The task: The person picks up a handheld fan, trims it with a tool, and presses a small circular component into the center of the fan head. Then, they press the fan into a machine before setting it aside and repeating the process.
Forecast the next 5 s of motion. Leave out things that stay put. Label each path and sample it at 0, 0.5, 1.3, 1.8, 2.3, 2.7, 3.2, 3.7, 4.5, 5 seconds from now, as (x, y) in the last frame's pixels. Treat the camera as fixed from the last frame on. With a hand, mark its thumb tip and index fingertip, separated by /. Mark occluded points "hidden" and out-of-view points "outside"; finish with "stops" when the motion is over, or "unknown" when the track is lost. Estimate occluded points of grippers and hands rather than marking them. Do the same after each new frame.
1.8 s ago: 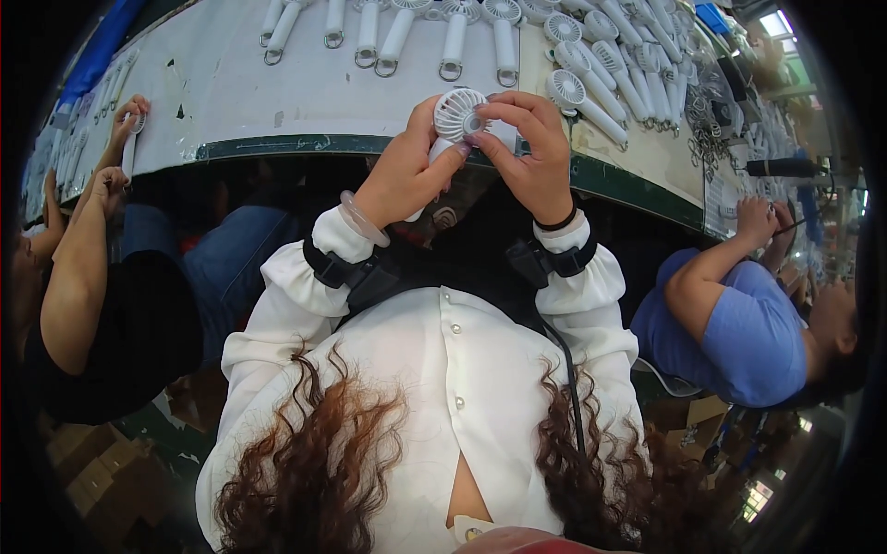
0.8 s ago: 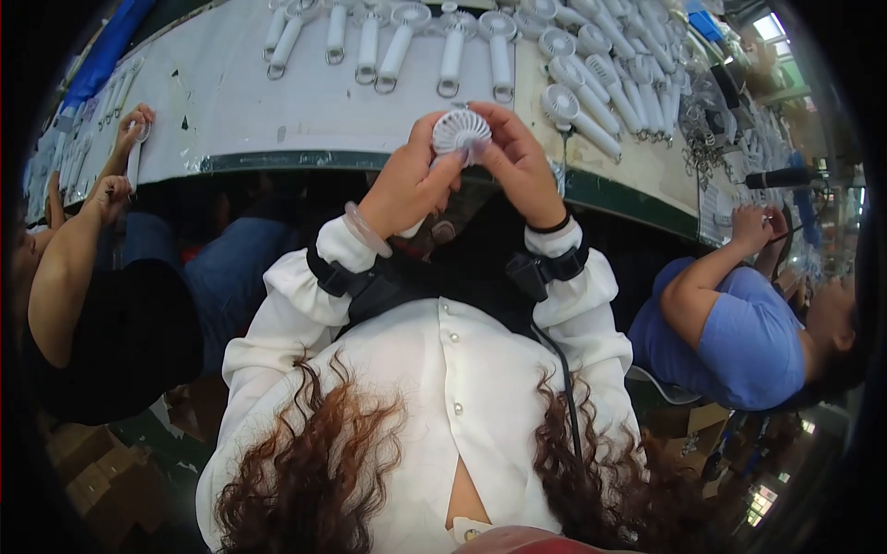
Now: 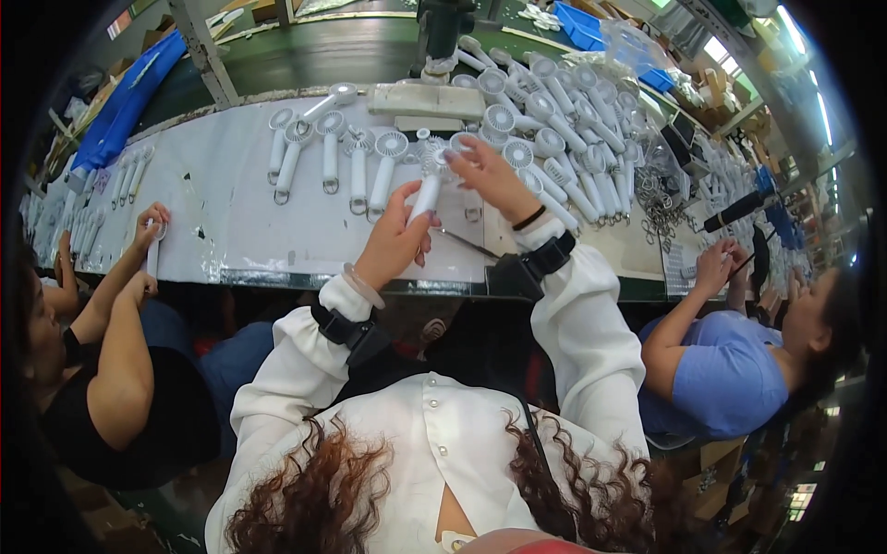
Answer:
white handheld fan: (427, 188) (414, 112) (425, 111) (430, 113) (432, 121) (425, 146) (455, 182) (436, 198) (303, 184) (296, 188)
dark metal press lever: hidden hidden (496, 36) (501, 65) hidden hidden hidden hidden hidden hidden
left hand: (427, 215)/(422, 186) (419, 128)/(412, 119) (429, 126)/(418, 121) (437, 126)/(423, 126) (432, 133)/(426, 133) (429, 180)/(418, 156) (449, 219)/(438, 189) (438, 223)/(434, 201) (311, 216)/(313, 189) (346, 181)/(343, 164)
right hand: (455, 154)/(460, 140) outside (498, 87)/(485, 90) (471, 138)/(470, 135) outside (521, 30)/(521, 9) (478, 169)/(474, 125) (471, 163)/(454, 141) (361, 173)/(366, 139) (361, 188)/(377, 138)

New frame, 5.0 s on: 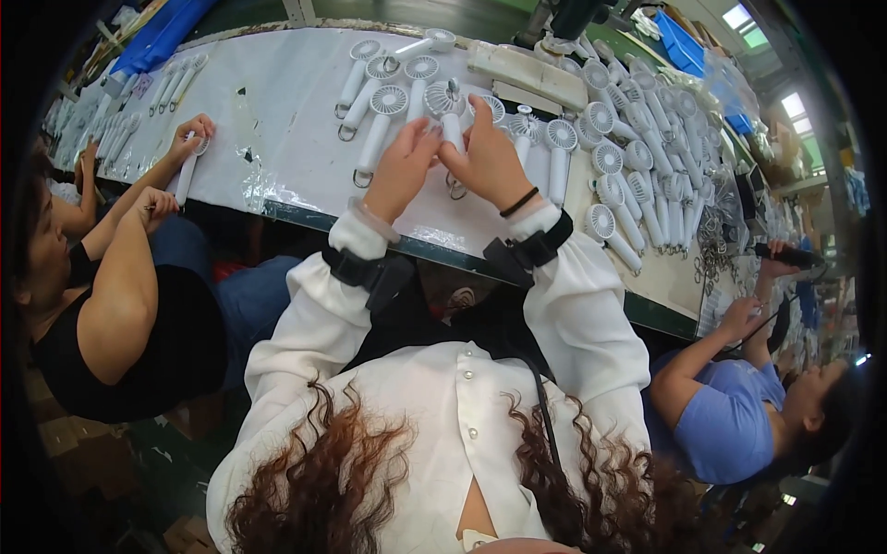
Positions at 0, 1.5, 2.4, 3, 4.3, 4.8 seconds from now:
white handheld fan: (450, 127) (465, 220) (463, 228) (465, 227) (457, 218) (453, 218)
left hand: (431, 137)/(429, 118) (487, 191)/(489, 194) (496, 196)/(487, 214) (483, 202)/(492, 210) (472, 185)/(477, 202) (475, 191)/(475, 199)
right hand: (444, 148)/(471, 100) (518, 179)/(495, 159) (515, 200)/(502, 178) (515, 207)/(502, 183) (520, 193)/(483, 171) (526, 187)/(481, 171)

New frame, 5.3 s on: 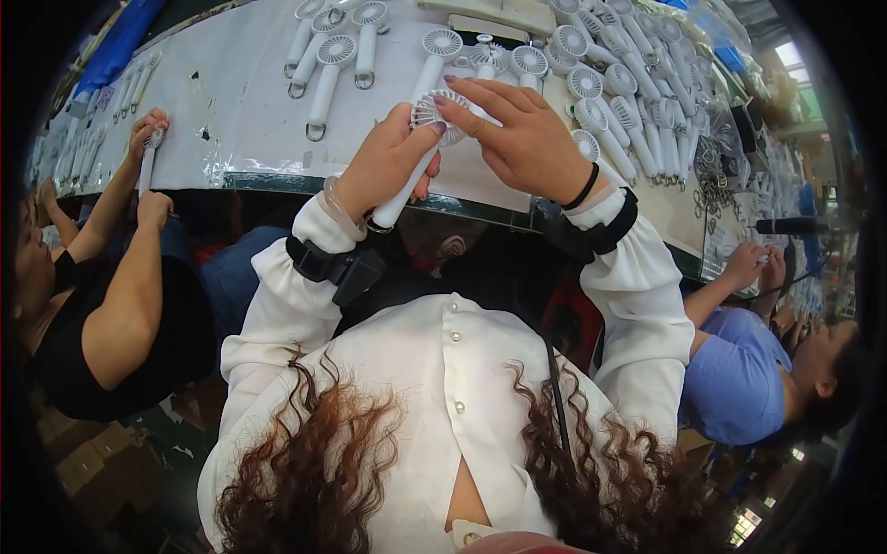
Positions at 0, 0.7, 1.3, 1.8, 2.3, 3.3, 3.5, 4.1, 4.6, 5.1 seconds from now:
white handheld fan: (417, 158) (425, 162) (430, 166) (431, 166) (436, 167) (430, 167) stops
left hand: (435, 127)/(434, 132) (440, 129)/(448, 133) (448, 135)/(452, 139) (453, 124)/(455, 139) (439, 117)/(457, 151) (435, 121)/(450, 144) (437, 120)/(448, 143) (432, 119)/(450, 138) (433, 119)/(452, 137) unknown
right hand: (485, 125)/(440, 102) (470, 108)/(453, 99) (469, 111)/(455, 98) (467, 113)/(450, 100) (471, 113)/(451, 102) (474, 132)/(457, 113) (476, 134)/(456, 114) (477, 128)/(455, 108) (479, 126)/(457, 109) (480, 130)/(455, 116)

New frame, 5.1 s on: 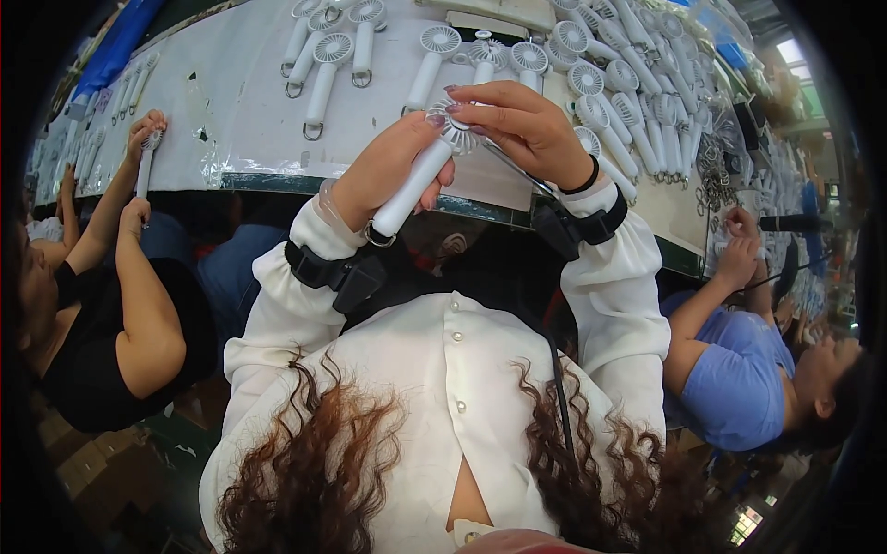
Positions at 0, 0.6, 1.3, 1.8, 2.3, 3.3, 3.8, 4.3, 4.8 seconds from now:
right hand: (481, 129)/(456, 114) (486, 136)/(448, 118) (475, 144)/(445, 113) (468, 124)/(446, 89) (463, 123)/(443, 87) (471, 114)/(444, 90) (462, 110)/(440, 91) (466, 101)/(447, 90) (470, 100)/(447, 89)

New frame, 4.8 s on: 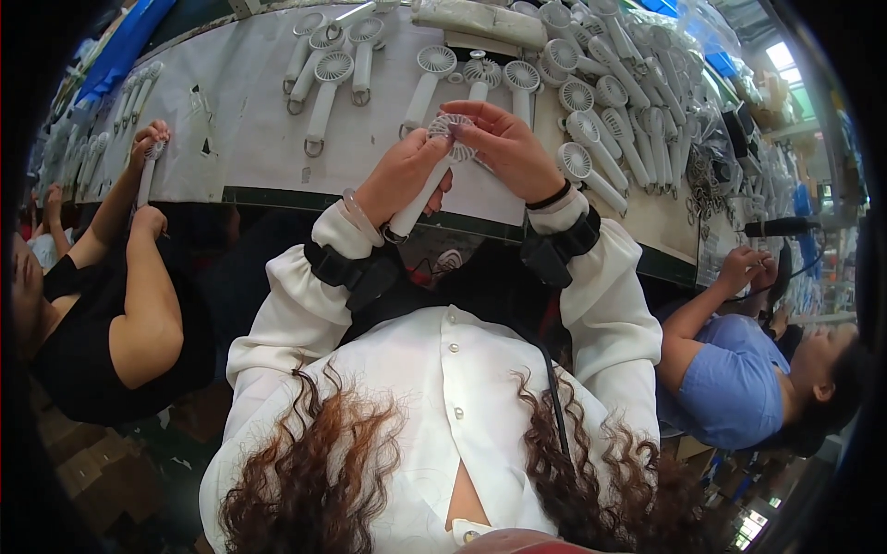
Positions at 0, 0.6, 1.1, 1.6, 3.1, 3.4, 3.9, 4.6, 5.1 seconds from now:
white handheld fan: (432, 173) (483, 62) (491, 25) (490, 24) (488, 29) (481, 41) (491, 46) (422, 86) (300, 87)
left hand: (445, 138)/(450, 157) (482, 90)/(466, 83) (491, 55)/(477, 55) (489, 52)/(474, 52) (484, 53)/(462, 46) (475, 73)/(455, 63) (481, 108)/(462, 79) (417, 114)/(404, 108) (351, 116)/(299, 103)
right hand: (464, 121)/(443, 109) (496, 34)/(501, 30) (503, 24)/(506, 24) outside (564, 61)/(560, 52) unknown

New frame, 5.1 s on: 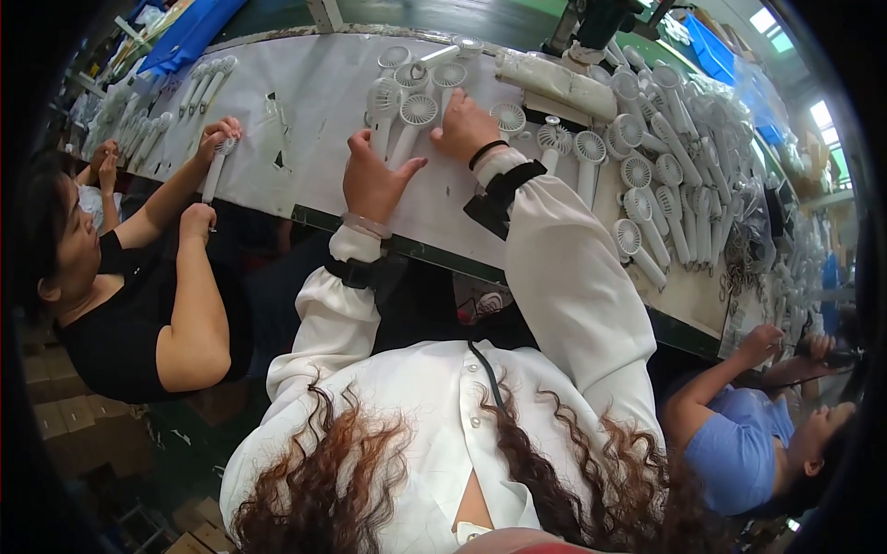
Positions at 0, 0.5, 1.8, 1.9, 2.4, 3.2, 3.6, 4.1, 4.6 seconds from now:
white handheld fan: (381, 130) (388, 132) (444, 159) stops
white handheld fan: (450, 97) (496, 99) (506, 99) (507, 100) (508, 97) (508, 91) (557, 94) (577, 102) (570, 106)
white handheld fan: (407, 83) (407, 83) (395, 96) (396, 96) (398, 89) (477, 103) (531, 110) (559, 111) (557, 114)
white handheld fan: (388, 68) (388, 68) (380, 77) (381, 77) (368, 87) (432, 107) (388, 100) (392, 78) (392, 78)
white handheld fan: (443, 54) (443, 54) (443, 54) (443, 54) (443, 54) (443, 54) (443, 54) (451, 66) (433, 72)
left hand: (417, 157)/(368, 134) (411, 151)/(372, 134) (391, 111)/(380, 91) (391, 111)/(380, 91) (377, 106)/(379, 100) (434, 131)/(435, 123) (386, 111)/(372, 99) (446, 86)/(434, 71) (418, 85)/(405, 74)
right hand: (431, 127)/(457, 90) (515, 108)/(503, 115) (525, 112)/(512, 120) (525, 112)/(511, 120) (526, 110)/(511, 114) (457, 96)/(458, 108) (505, 112)/(510, 118) (526, 125)/(530, 131) (523, 125)/(523, 126)

